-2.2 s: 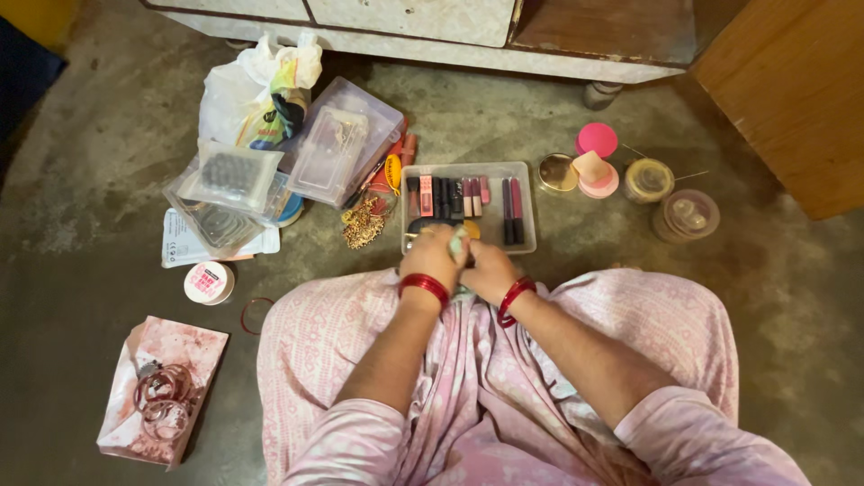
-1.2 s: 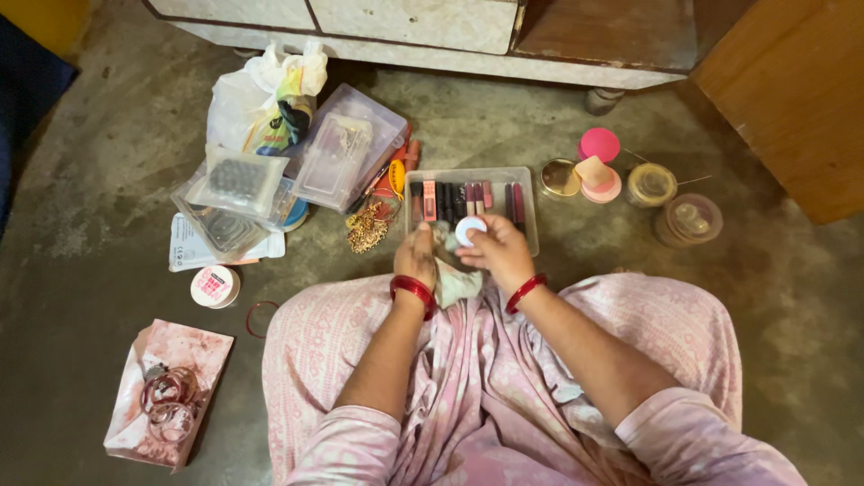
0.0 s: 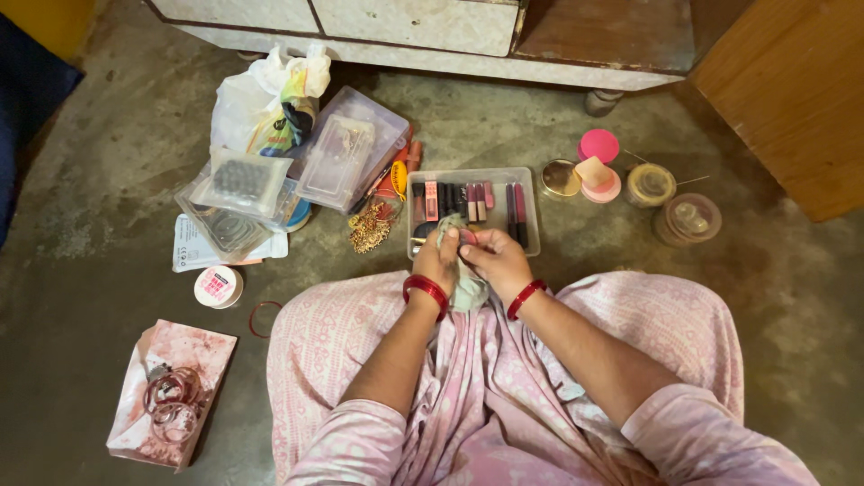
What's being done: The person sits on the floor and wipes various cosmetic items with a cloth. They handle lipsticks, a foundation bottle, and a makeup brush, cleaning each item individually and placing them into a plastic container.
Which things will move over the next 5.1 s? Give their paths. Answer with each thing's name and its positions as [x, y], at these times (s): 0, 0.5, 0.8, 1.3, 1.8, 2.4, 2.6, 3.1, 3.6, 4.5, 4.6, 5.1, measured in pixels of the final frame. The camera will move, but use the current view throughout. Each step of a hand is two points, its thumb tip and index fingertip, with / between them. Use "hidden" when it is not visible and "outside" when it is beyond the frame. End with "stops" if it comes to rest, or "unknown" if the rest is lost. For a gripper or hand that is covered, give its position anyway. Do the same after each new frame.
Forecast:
pale green wiping cloth: [464, 277] [465, 279] [458, 279] [460, 289] [393, 241] [397, 235] [396, 234] [397, 234] [398, 233] [403, 231] stops
small round pot of red makeup: [467, 238] [472, 238] [462, 245] [460, 246] [536, 203] [496, 238] [496, 235] [497, 226] stops
left hand: [452, 229]/[460, 236] [460, 234]/[464, 233] [452, 234]/[457, 234] [439, 224]/[447, 240] [382, 216]/[374, 205] [372, 206]/[373, 204] [375, 206]/[377, 205] [375, 205]/[376, 202] [377, 204]/[376, 204] [379, 198]/[389, 200] [373, 200]/[392, 192] [386, 209]/[399, 208]
right hand: [465, 250]/[467, 242] [467, 248]/[473, 237] [459, 262]/[459, 227] [452, 262]/[453, 232] [527, 213]/[527, 202] [493, 241]/[490, 228] [497, 233]/[499, 223] [502, 230]/[507, 231] [493, 227]/[504, 216] [532, 178]/[542, 178] [564, 166]/[575, 164] [607, 182]/[618, 181]

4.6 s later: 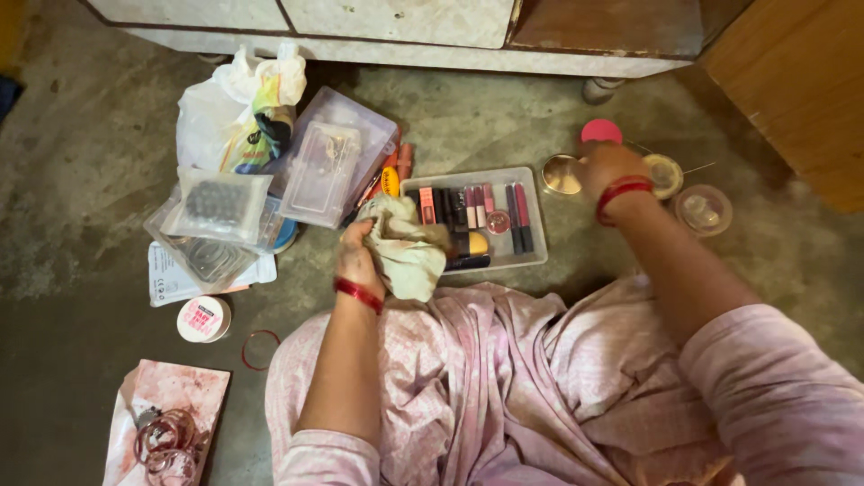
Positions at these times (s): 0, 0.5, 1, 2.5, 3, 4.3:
pale green wiping cloth: [404, 247] [406, 238] [387, 238] [431, 259] [452, 286] [349, 231]
beige square makeup sponge: [599, 168] [604, 163] [597, 153] [466, 238] [461, 240] hidden
round pink powder puff: hidden hidden [606, 161] [483, 244] [496, 221] [503, 211]
left hand: [366, 217]/[386, 205] [380, 220]/[393, 216] [371, 227]/[377, 225] [438, 245]/[443, 243] [442, 245]/[442, 241] [327, 231]/[320, 218]
right hand: [573, 164]/[583, 160] [613, 172]/[624, 170] [598, 160]/[607, 156] [487, 250]/[479, 233] [505, 233]/[501, 218] [513, 217]/[511, 207]

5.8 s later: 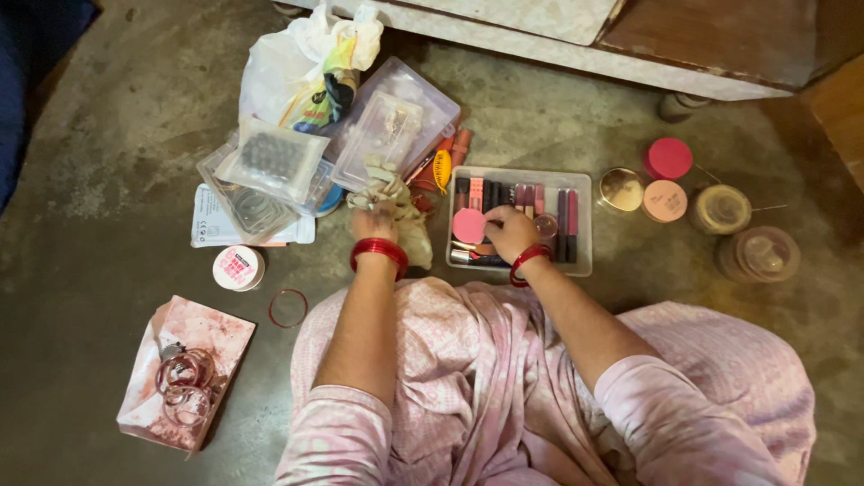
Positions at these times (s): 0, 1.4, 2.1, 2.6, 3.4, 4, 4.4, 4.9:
pale green wiping cloth: [398, 213] [408, 220] [504, 267] [538, 245] [521, 255] [523, 250] [494, 270] [500, 221]
round gold compact: [621, 189] [626, 184] [539, 233] hidden hidden [522, 277] [527, 244] [514, 250]
left hand: [385, 202]/[386, 192] [374, 212]/[385, 201] [499, 243]/[495, 212] [549, 292]/[545, 256] [516, 251]/[501, 254] [516, 245]/[503, 251] [488, 232]/[493, 249] [526, 259]/[521, 231]
right hand: [485, 227]/[486, 220] [611, 211]/[640, 159] [536, 248]/[557, 197] [524, 269]/[517, 239] [501, 292]/[499, 286] [503, 292]/[501, 284] [531, 254]/[528, 240] [533, 242]/[517, 236]

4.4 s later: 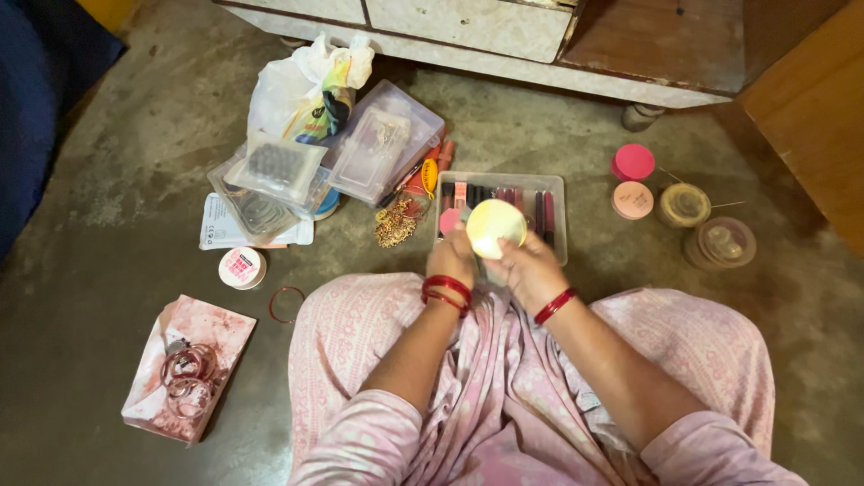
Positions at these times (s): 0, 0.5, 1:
pale green wiping cloth: [471, 259] [468, 203] [433, 224]
round gold compact: [495, 228] [485, 234] [474, 239]
left hand: [463, 223]/[471, 242] [492, 236]/[486, 211] [418, 212]/[434, 217]

